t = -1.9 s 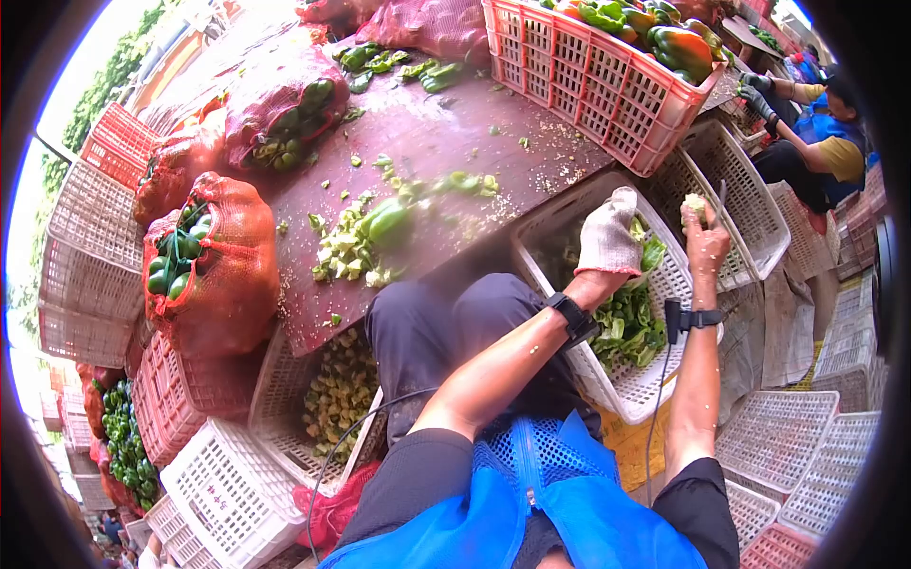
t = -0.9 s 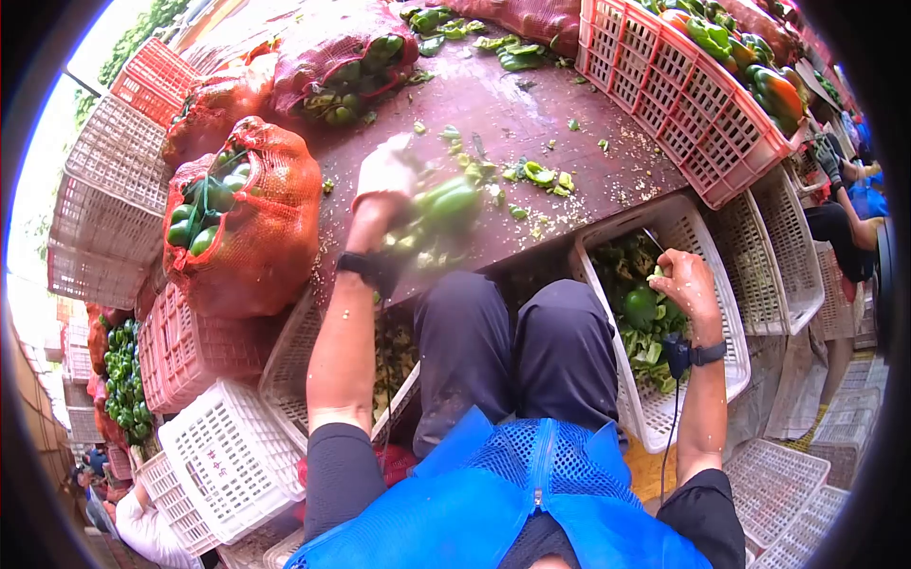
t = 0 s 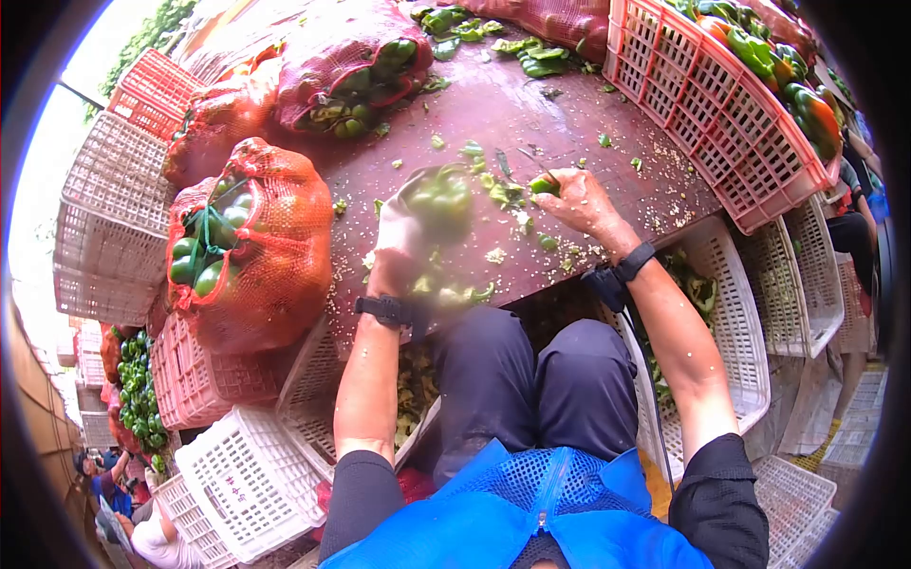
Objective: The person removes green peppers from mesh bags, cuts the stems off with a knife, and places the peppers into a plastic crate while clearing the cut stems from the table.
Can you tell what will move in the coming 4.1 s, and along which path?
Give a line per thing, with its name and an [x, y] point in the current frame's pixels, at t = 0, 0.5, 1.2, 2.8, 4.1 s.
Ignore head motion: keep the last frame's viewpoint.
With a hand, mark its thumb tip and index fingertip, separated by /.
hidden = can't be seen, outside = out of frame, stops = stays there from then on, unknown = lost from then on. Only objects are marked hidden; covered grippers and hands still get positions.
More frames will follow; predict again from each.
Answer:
curved knife: [539, 166] [559, 201] [681, 232] hidden [654, 223]
green bell pepper: [440, 203] [503, 198] [617, 230] [579, 242] [592, 257]
left hand: [428, 192]/[449, 179] [496, 192]/[510, 170] [567, 202]/[575, 177] [546, 159]/[572, 180] [558, 192]/[575, 186]
right hand: [539, 198]/[540, 186] [562, 225]/[557, 261] [623, 288]/[646, 189] unknown

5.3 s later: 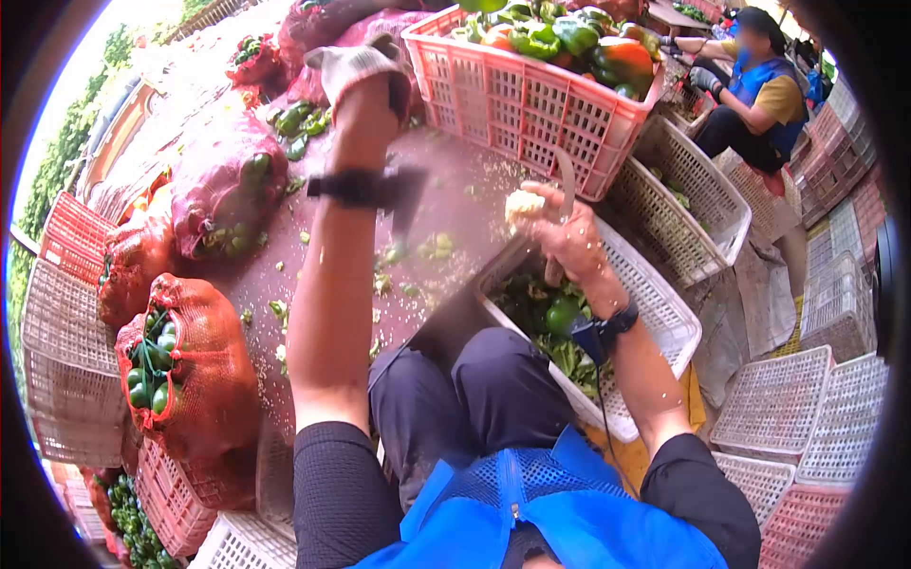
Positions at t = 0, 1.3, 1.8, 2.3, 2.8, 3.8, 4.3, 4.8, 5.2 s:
curved knife: [565, 185] hidden hidden hidden [533, 211] [489, 194] [489, 194] [489, 194] hidden
pile of cut pepper stems: [311, 336] [311, 336] [311, 336] [311, 336] [311, 336] [311, 337] [295, 428] hidden hidden
handful of green pepper scraps: [431, 249] [392, 258] [389, 266] [541, 269] hidden hidden hidden hidden hidden
left hand: [389, 70]/[386, 64] [310, 240]/[312, 229] [385, 272]/[376, 261] [525, 272]/[526, 266] [340, 288]/[362, 265] [299, 302]/[298, 293] [282, 443]/[279, 435] [323, 186]/[342, 151] [482, 12]/outside
right hand: [518, 220]/[519, 188] [402, 287]/[395, 247] [390, 285]/[382, 252] [539, 285]/[540, 260] [537, 230]/[539, 209] [346, 341]/[308, 289] [306, 419]/[282, 410] [510, 34]/[527, 16] [518, 56]/[533, 22]

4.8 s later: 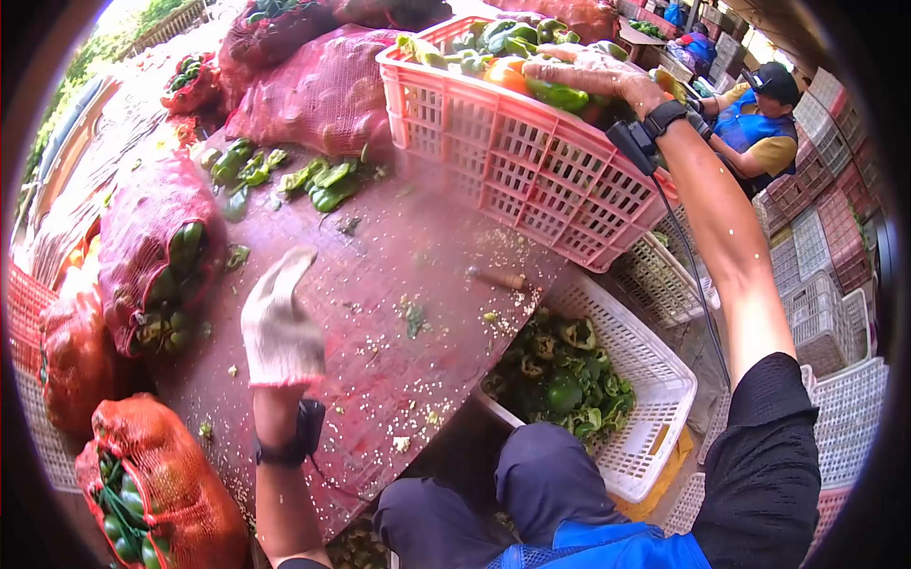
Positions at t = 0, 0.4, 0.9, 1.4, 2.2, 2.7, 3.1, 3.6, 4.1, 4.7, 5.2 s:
orange and green bell pepper: [652, 114] [652, 114] [652, 114] [652, 114] [652, 114] [652, 114] [644, 105] [621, 134] [630, 116] stops
left hand: [285, 307]/[307, 252] [514, 39]/[517, 22] [557, 52]/[552, 35] [536, 60]/[547, 52] [527, 37]/[518, 39] [522, 45]/[516, 44] [470, 48]/[464, 23] [491, 76]/[475, 61] [523, 33]/[512, 27] [262, 176]/[257, 170] [186, 204]/[188, 200]
right hand: [540, 74]/[548, 48] [544, 104]/[556, 56] [515, 124]/[543, 95] [522, 87]/[539, 83] [516, 66]/[522, 74] [538, 25]/[560, 23] [617, 71]/[637, 71] [606, 122]/[622, 101] [605, 131]/[619, 112] [631, 109]/[630, 106] [325, 136]/[330, 108]

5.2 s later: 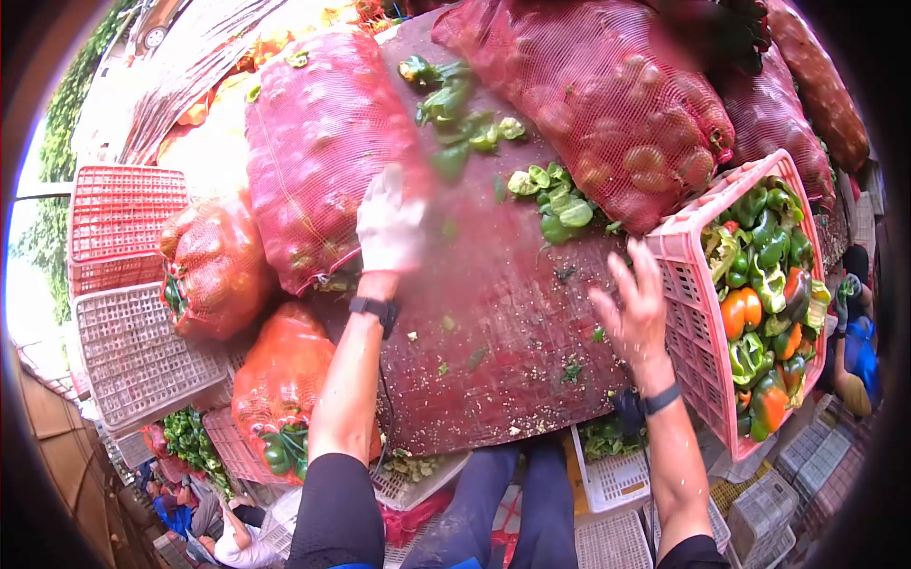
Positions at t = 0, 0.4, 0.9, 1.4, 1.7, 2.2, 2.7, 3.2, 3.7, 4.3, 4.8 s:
curved knife: hidden hidden hidden hidden hidden hidden hidden [621, 388] [654, 418] [609, 359] [639, 398]
green and orange pepper: [427, 73] [427, 73] [450, 74] [517, 128] [554, 249] [532, 254] [511, 258] [511, 258] [573, 325] [564, 299] [555, 277]
dark green pepper piece: [450, 161] [450, 161] [450, 161] [450, 161] [450, 161] [450, 161] [450, 161] [505, 226] [557, 296] [521, 290] [521, 290]
bunch of green pepper pieces: [555, 201] [555, 201] [555, 201] [548, 187] [589, 251] [592, 268] [587, 319] [583, 367] [583, 367] [578, 368] [618, 336]
left hand: [406, 209]/[409, 202] [415, 104]/[413, 103] [436, 66]/[432, 62] [508, 133]/[511, 127] [543, 227]/[547, 209] [557, 165]/[554, 146] [611, 276]/[614, 256] [499, 236]/[493, 216] [540, 313]/[552, 304] [623, 335]/[613, 321] [619, 337]/[620, 320]
right hand: [603, 292]/[622, 256] [591, 94]/[611, 49] [587, 89]/[604, 47] [585, 90]/[602, 50] [586, 90]/[603, 51] [587, 91]/[611, 48] [626, 270]/[637, 241] [624, 392]/[637, 371] [642, 418]/[653, 409] [597, 389]/[618, 372] [630, 356]/[651, 337]

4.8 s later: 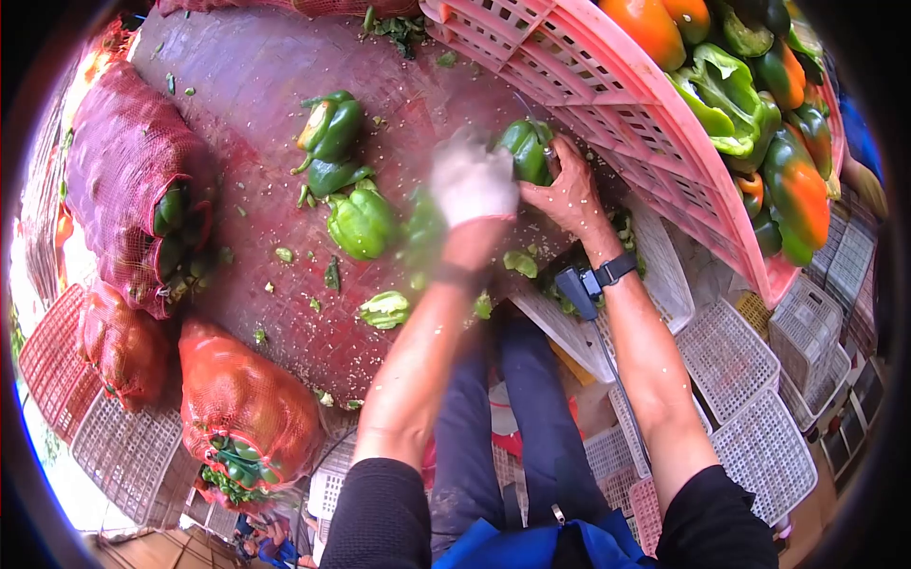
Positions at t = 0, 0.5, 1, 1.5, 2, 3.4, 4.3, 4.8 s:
curved knife: [571, 235] [641, 279] [440, 183] [641, 270] [516, 264] [540, 242] [534, 257] [346, 286]
light green pepper top: [384, 309] [384, 309] [384, 309] [384, 309] [384, 309] [340, 311] [344, 310] [357, 303]
left hand: [492, 159]/[485, 135] [480, 283]/[460, 252] [445, 237]/[416, 219] [549, 327]/[550, 289] [479, 290]/[478, 285] [385, 297]/[385, 285] [355, 331]/[332, 320] [351, 305]/[317, 287]
right hand: [521, 178]/[544, 138] [605, 299]/[632, 260] [433, 251]/[429, 212] [617, 304]/[630, 267] [528, 268]/[521, 249] [545, 271]/[553, 240] [530, 287]/[539, 272] [351, 310]/[349, 288]

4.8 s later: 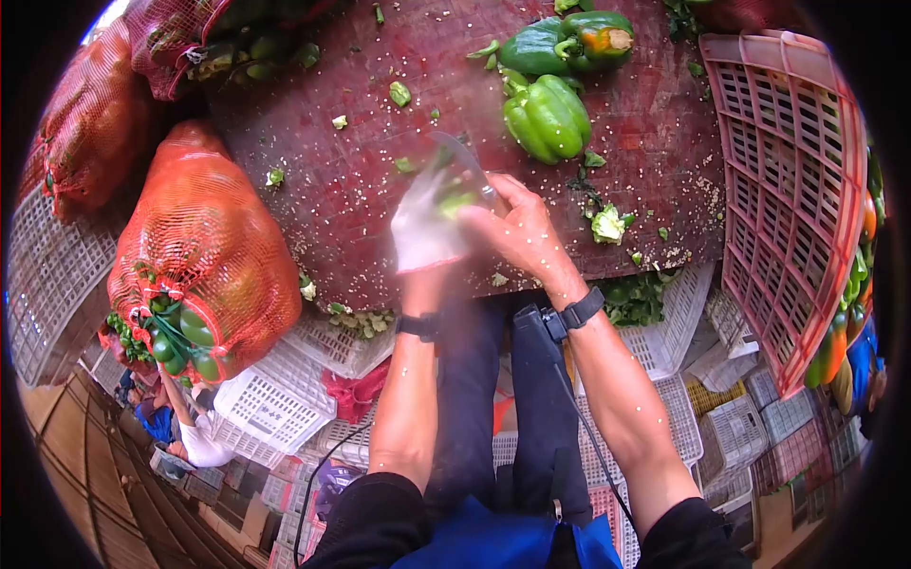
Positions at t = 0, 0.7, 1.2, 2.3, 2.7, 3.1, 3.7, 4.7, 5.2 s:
curved knife: [478, 176] [503, 205] [529, 190] [582, 108] [643, 167] [698, 235] [676, 286] [708, 323] [663, 226]
light green bell pepper: [547, 118] [547, 118] [547, 118] [544, 108] [595, 177] [637, 226] hidden hidden hidden
light green pepper top: [455, 202] [474, 214] [500, 208] hidden hidden hidden hidden hidden hidden
left hand: [461, 200]/[433, 156] [477, 210]/[461, 195] [512, 224]/[487, 166] [522, 103]/[512, 91] [594, 171]/[557, 111] [587, 189]/[589, 170] [631, 274]/[641, 228] [651, 287]/[643, 270] [594, 214]/[583, 203]
right hand: [471, 207]/[475, 180] [494, 231]/[496, 209] [502, 231]/[505, 220] [558, 145]/[586, 100] [595, 223]/[610, 169] [624, 242]/[636, 227] [659, 321]/[692, 277] [687, 313]/[700, 309] [636, 252]/[643, 238]

